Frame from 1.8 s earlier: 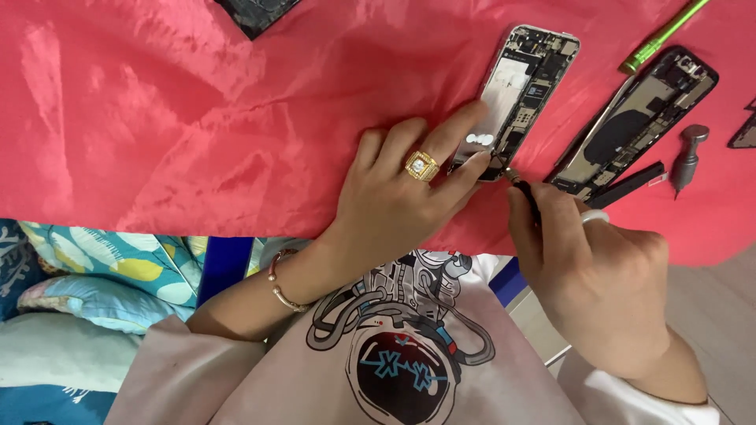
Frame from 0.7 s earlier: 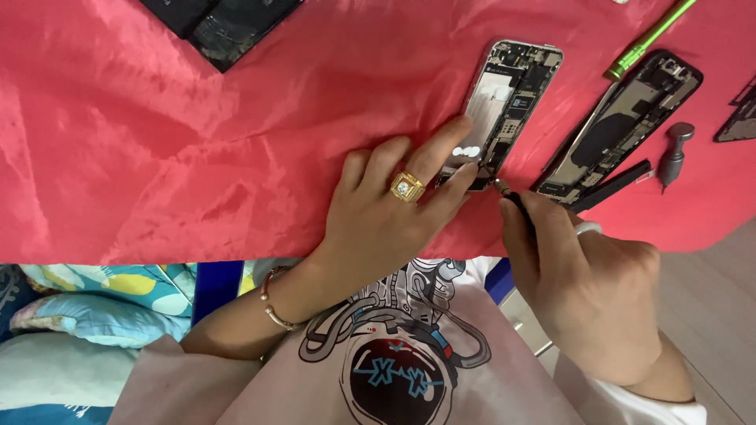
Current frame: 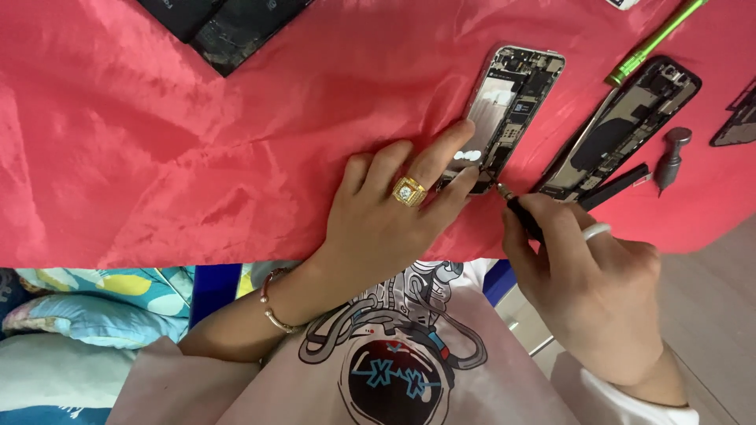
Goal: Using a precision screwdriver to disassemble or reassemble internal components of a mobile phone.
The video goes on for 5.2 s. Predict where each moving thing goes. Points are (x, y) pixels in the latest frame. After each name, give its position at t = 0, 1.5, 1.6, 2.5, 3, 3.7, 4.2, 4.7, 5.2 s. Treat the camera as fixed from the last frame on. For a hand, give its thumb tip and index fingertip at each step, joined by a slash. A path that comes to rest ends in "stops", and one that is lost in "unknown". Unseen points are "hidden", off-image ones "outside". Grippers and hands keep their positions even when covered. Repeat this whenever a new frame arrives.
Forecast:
black precision screwdriver: (527, 218) (520, 196) (519, 198) (517, 202) (519, 205) (506, 202) (525, 209) (561, 265) (610, 285)
small opened white phone body: (504, 119) (505, 119) (504, 119) (502, 120) (501, 122) (501, 122) (506, 123) (504, 129) (514, 135)
left hand: (460, 173)/(465, 172) (461, 175)/(468, 172) (459, 173)/(467, 173) (452, 171)/(464, 172) (455, 172)/(463, 175) (465, 176)/(467, 174) (487, 189)/(477, 179) (502, 221)/(509, 207) (556, 258)/(572, 249)
right hand: (516, 208)/(532, 203) (516, 201)/(539, 193) (512, 203)/(544, 195) (531, 209)/(532, 194) (519, 211)/(538, 201) (531, 226)/(513, 203) (533, 223)/(528, 209) (538, 257)/(549, 245) (583, 280)/(604, 271)

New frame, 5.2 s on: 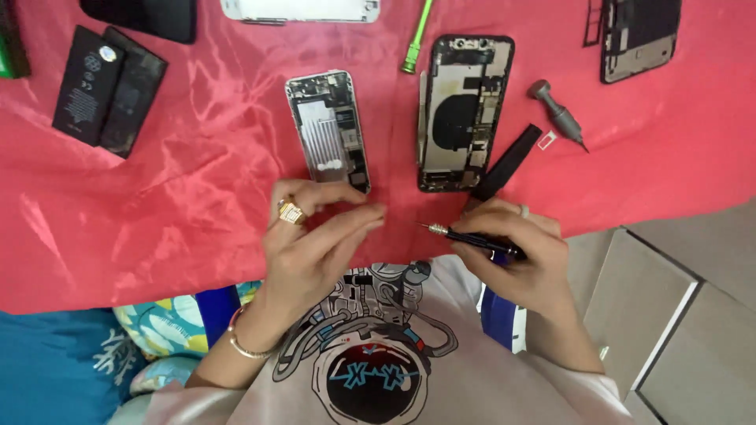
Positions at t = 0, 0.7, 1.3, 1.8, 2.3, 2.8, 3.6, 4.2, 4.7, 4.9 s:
black precision screwdriver: (476, 240) (473, 287) (480, 294) (486, 295) (498, 300) (497, 286) (510, 269) (538, 259) (549, 200) (543, 190)
left hand: (382, 220)/(377, 207) (393, 277)/(400, 270) (401, 287)/(408, 283) (411, 287)/(418, 286) (419, 290)/(427, 288) (425, 276)/(430, 278) (437, 265)/(436, 266) (467, 258)/(466, 233) (467, 192)/(469, 172) (472, 186)/(472, 159)
right hand: (451, 241)/(461, 227) (456, 284)/(454, 270) (451, 291)/(454, 269) (464, 289)/(466, 278) (481, 293)/(481, 291) (484, 280)/(481, 275) (484, 270)/(489, 254) (520, 266)/(537, 244) (535, 194)/(542, 191) (527, 183)/(533, 173)

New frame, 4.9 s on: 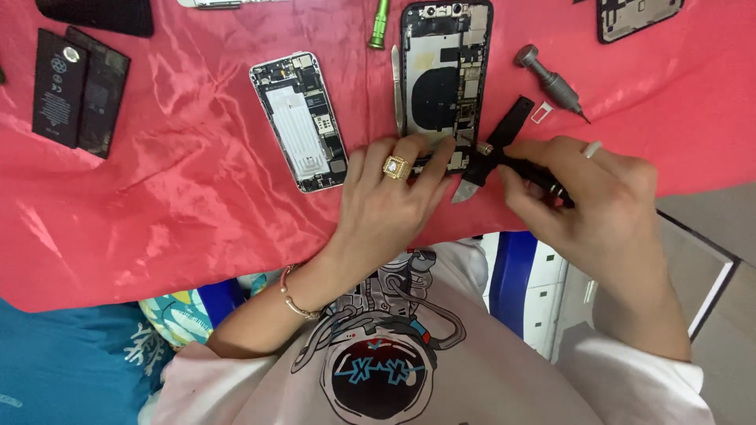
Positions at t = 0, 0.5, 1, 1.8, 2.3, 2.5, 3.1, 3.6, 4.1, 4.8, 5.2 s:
black precision screwdriver: (524, 169) (511, 160) (505, 159) (468, 150) (467, 150) (476, 152) (480, 150) (465, 152) (474, 152) (382, 177) (360, 162)
left hand: (453, 170)/(449, 140) (445, 161)/(452, 140) (440, 163)/(448, 138) (429, 166)/(442, 143) (435, 170)/(435, 145) (433, 170)/(437, 144) (432, 174)/(432, 144) (420, 170)/(434, 145) (410, 170)/(425, 148) (358, 213)/(364, 206) (334, 184)/(288, 140)
right hand: (507, 162)/(512, 151) (501, 156)/(506, 147) (496, 155)/(501, 147) (465, 157)/(509, 181) (456, 158)/(507, 168) (472, 155)/(512, 161) (454, 150)/(514, 165) (464, 152)/(469, 147) (462, 144)/(497, 170) (372, 187)/(367, 165) (349, 167)/(342, 151)

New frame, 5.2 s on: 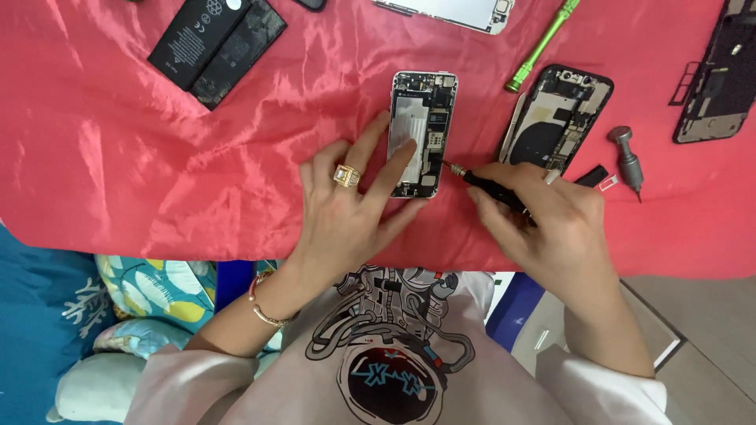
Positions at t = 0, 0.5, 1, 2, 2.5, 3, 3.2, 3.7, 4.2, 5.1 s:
black precision screwdriver: (491, 188) (483, 181) (471, 184) (483, 262) (516, 312) (559, 247) (531, 233) (543, 317) (557, 348) (554, 346)
left hand: (431, 197)/(409, 146) (430, 193)/(400, 147) (432, 194)/(400, 147) (417, 227)/(434, 225) (430, 263)/(442, 262) (429, 241)/(440, 233) (421, 211)/(427, 204) (447, 278)/(460, 280) (466, 315)/(478, 320) (475, 341)/(483, 339)
right hand: (477, 189)/(477, 173) (468, 185)/(469, 167) (456, 187)/(456, 167) (488, 270)/(487, 273) (513, 308)/(517, 312) (536, 247)/(545, 230) (510, 234)/(509, 222) (512, 307)/(528, 296) (522, 329)/(536, 317) (539, 330)/(528, 309)

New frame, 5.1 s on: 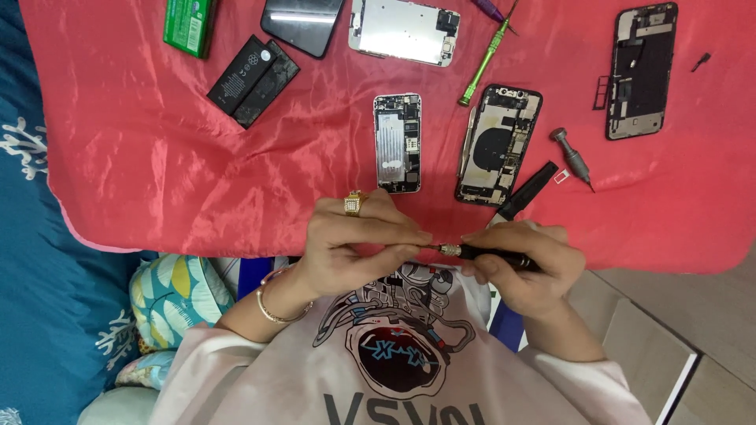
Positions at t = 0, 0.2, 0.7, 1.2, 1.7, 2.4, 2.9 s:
black precision screwdriver: (484, 254) (483, 255) (484, 255) (478, 245) (476, 241) (497, 193) (479, 169)
small opened white phone body: (397, 143) (397, 143) (397, 143) (397, 143) (397, 143) (398, 148) (406, 155)
left hand: (421, 246)/(426, 242) (421, 249)/(429, 241) (423, 246)/(434, 237) (421, 240)/(419, 234) (412, 233)/(415, 211) (412, 175)/(406, 177) (414, 147)/(413, 145)
right hand: (478, 252)/(473, 242) (480, 254)/(469, 241) (482, 254)/(466, 241) (474, 248)/(465, 233) (454, 245)/(461, 230) (473, 195)/(482, 178) (467, 168)/(467, 160)

